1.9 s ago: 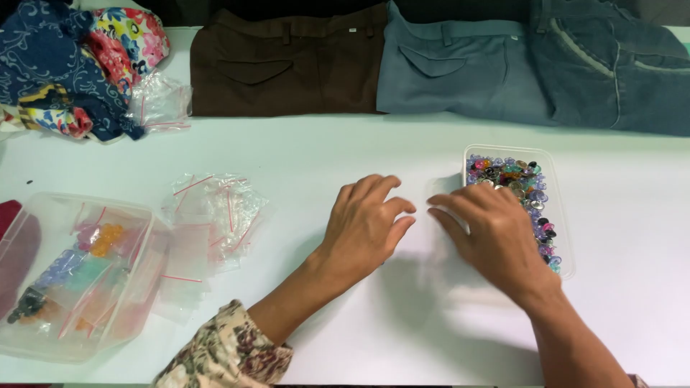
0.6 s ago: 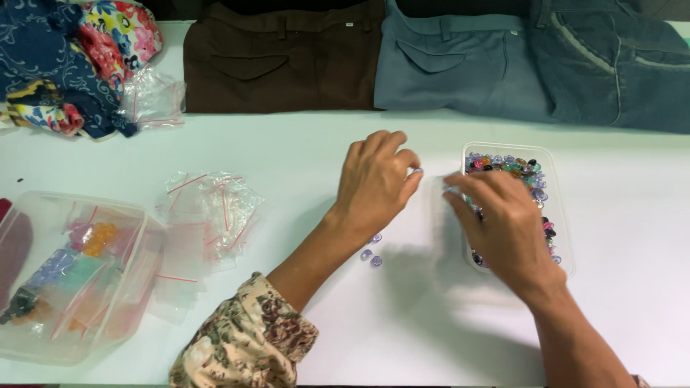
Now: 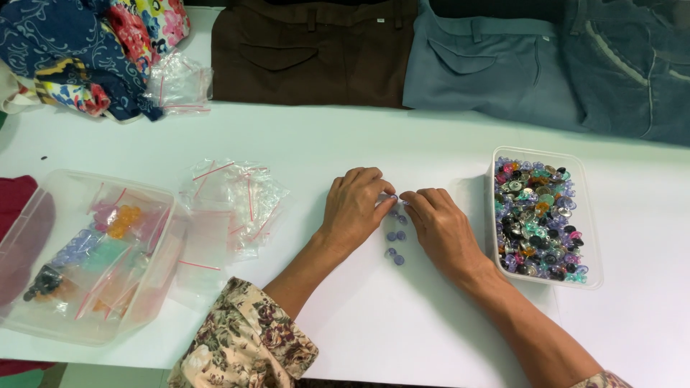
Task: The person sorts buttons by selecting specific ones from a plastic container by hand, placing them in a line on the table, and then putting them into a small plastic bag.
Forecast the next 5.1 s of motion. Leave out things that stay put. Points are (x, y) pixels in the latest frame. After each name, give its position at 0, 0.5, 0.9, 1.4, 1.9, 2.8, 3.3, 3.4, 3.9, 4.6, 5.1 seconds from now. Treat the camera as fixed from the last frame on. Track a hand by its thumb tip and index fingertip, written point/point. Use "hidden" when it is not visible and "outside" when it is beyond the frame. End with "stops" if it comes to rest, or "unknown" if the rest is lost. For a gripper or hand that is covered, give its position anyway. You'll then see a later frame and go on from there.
small clear zip bag with red seal: hidden hidden hidden hidden hidden hidden hidden hidden hidden (199, 288) (225, 277)
translucent purple button: (385, 198) (391, 205) (396, 210) stops
small bunch of translucent purple buttons: hidden hidden hidden hidden (400, 261) (407, 273) (410, 280) stops
left hand: (390, 202)/(388, 193) (429, 201)/(432, 190) (487, 219)/(487, 223) (498, 204)/(496, 199) (396, 263)/(389, 257) (292, 279)/(290, 270) (193, 336)/(193, 329) (191, 338)/(193, 331) (190, 340)/(190, 333) (205, 327)/(198, 316) (214, 315)/(209, 306)
right hand: (409, 204)/(404, 198) (448, 205)/(440, 193) (522, 211)/(511, 216) (521, 209)/(512, 202) (416, 270)/(414, 257) (317, 276)/(314, 269) (211, 300)/(180, 298) (203, 300)/(181, 300) (205, 306)/(195, 307) (248, 305)/(247, 292) (247, 275)/(252, 265)

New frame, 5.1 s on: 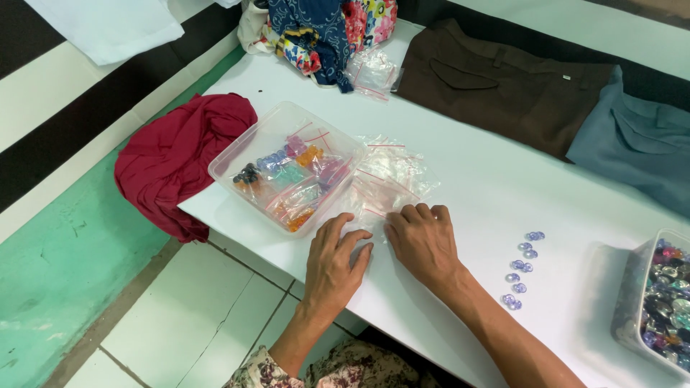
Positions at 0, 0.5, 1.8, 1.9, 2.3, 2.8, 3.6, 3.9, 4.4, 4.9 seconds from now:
small clear zip bag with red seal: (379, 221) (452, 230) (546, 220) stops
pair of translucent purple buttons: (527, 250) (527, 250) (527, 250) (527, 250) (527, 250) (527, 250) (527, 250) (527, 250) (568, 227) hidden
left hand: (369, 245)/(366, 235) (439, 236)/(438, 204) (555, 248)/(560, 214) (554, 248)/(561, 217) (550, 249)/(558, 211) stops
right hand: (392, 229)/(396, 223) (479, 233)/(469, 228) (556, 245)/(555, 242) (557, 246)/(556, 241) (571, 226)/(564, 215) (564, 228)/(555, 222) (572, 230)/(572, 215) (551, 244)/(549, 234) (577, 228)/(578, 215) (587, 231)/(585, 219)

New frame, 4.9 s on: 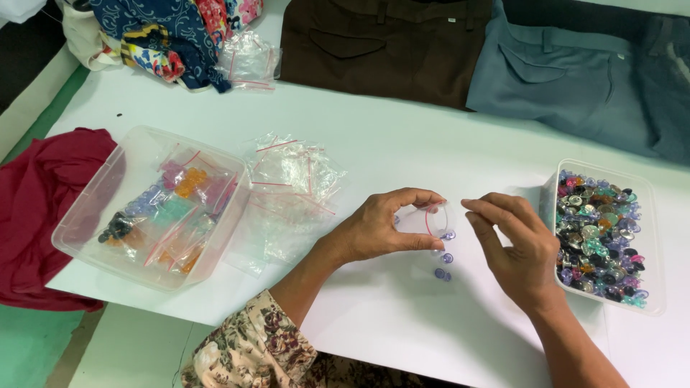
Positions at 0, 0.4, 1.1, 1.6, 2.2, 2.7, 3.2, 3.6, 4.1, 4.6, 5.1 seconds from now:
small clear zip bag with red seal: (422, 220) (421, 219) (424, 221) (420, 218) (420, 219) (420, 221) (420, 218) (410, 206) (416, 219) (436, 236) (436, 241)
small bunch of translucent purple buttons: (447, 235) (455, 225) (468, 208) hidden hidden hidden hidden hidden hidden hidden hidden
pair of translucent purple buttons: (446, 257) (446, 257) (446, 257) (446, 257) (454, 245) (459, 236) hidden hidden hidden hidden hidden
left hand: (436, 251)/(439, 201) (438, 251)/(441, 201) (440, 252)/(442, 202) (435, 248)/(436, 199) (436, 250)/(436, 201) (437, 251)/(441, 205) (436, 244)/(441, 202) (427, 230)/(430, 187) (429, 245)/(438, 202) (436, 262)/(455, 223) (442, 248)/(463, 219)
right hand: (472, 212)/(466, 202) (450, 242)/(448, 235) (467, 214)/(466, 200) (469, 224)/(463, 217) (446, 258)/(439, 251) (463, 247)/(453, 235) (474, 238)/(466, 232) (439, 280)/(429, 274) (449, 278)/(439, 273) (485, 233)/(478, 224) (429, 256)/(425, 246)

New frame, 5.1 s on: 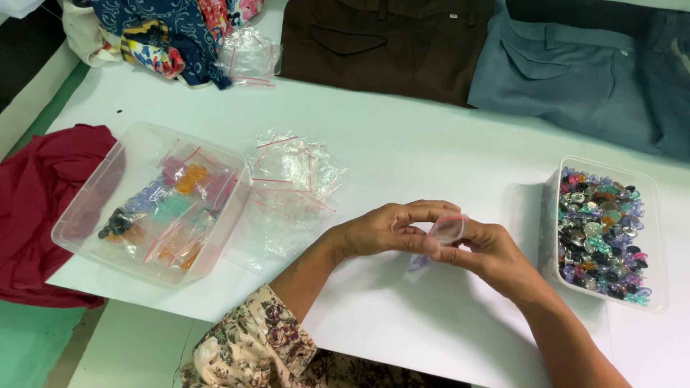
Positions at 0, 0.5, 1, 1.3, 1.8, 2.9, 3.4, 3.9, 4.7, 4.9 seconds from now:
small clear zip bag with red seal: (437, 241) (454, 209) (458, 210) (460, 212) (461, 209) (456, 208) (455, 209) (460, 210) (461, 220) (458, 221)
left hand: (442, 249)/(463, 220) (438, 241)/(439, 225) (438, 220)/(438, 214) (440, 219)/(439, 217) (439, 219)/(435, 216) (444, 218)/(437, 218) (444, 228)/(439, 225) (444, 227)/(438, 223) (444, 236)/(439, 233) (449, 235)/(441, 228)
right hand: (429, 257)/(426, 247) (440, 221)/(443, 227) (445, 221)/(448, 225) (445, 221)/(446, 224) (465, 208)/(458, 217) (459, 214)/(455, 230) (458, 216)/(454, 232) (453, 221)/(451, 223) (464, 217)/(461, 216) (463, 218)/(462, 217)

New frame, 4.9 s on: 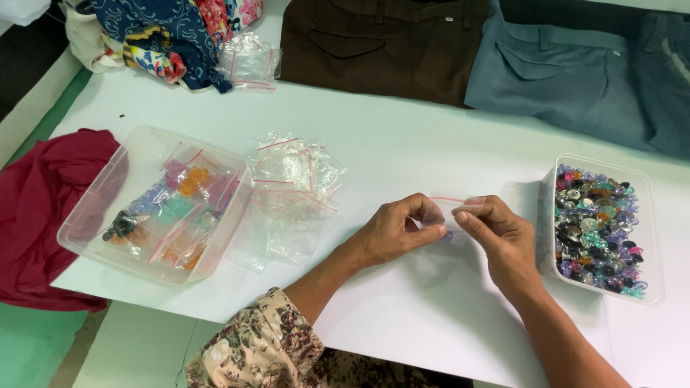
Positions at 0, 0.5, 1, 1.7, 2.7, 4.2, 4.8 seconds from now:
small clear zip bag with red seal: (453, 218) (436, 216) (439, 222) (443, 217) (441, 223) (436, 227) (237, 230)
left hand: (444, 232)/(437, 225) (435, 212)/(430, 206) (437, 216)/(429, 212) (438, 219)/(429, 217) (436, 217)/(430, 215) (424, 229)/(426, 218) (126, 268)/(134, 255)
right hand: (458, 215)/(457, 214) (439, 231)/(441, 231) (432, 238)/(431, 233) (456, 223)/(457, 220) (449, 230)/(449, 220) (455, 213)/(452, 223) (250, 209)/(246, 207)

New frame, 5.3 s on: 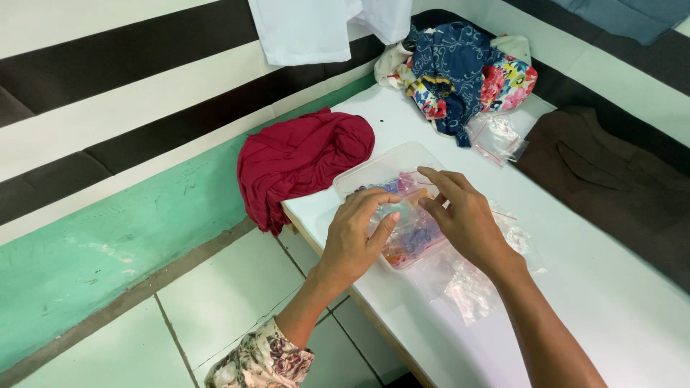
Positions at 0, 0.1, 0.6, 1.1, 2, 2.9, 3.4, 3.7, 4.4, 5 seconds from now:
left hand: (398, 212)/(399, 197) (399, 216)/(401, 200) (603, 381)/(611, 368) outside outside outside outside outside outside outside
right hand: (424, 201)/(424, 172) (430, 213)/(428, 179) outside/(622, 359) outside outside outside outside outside outside outside

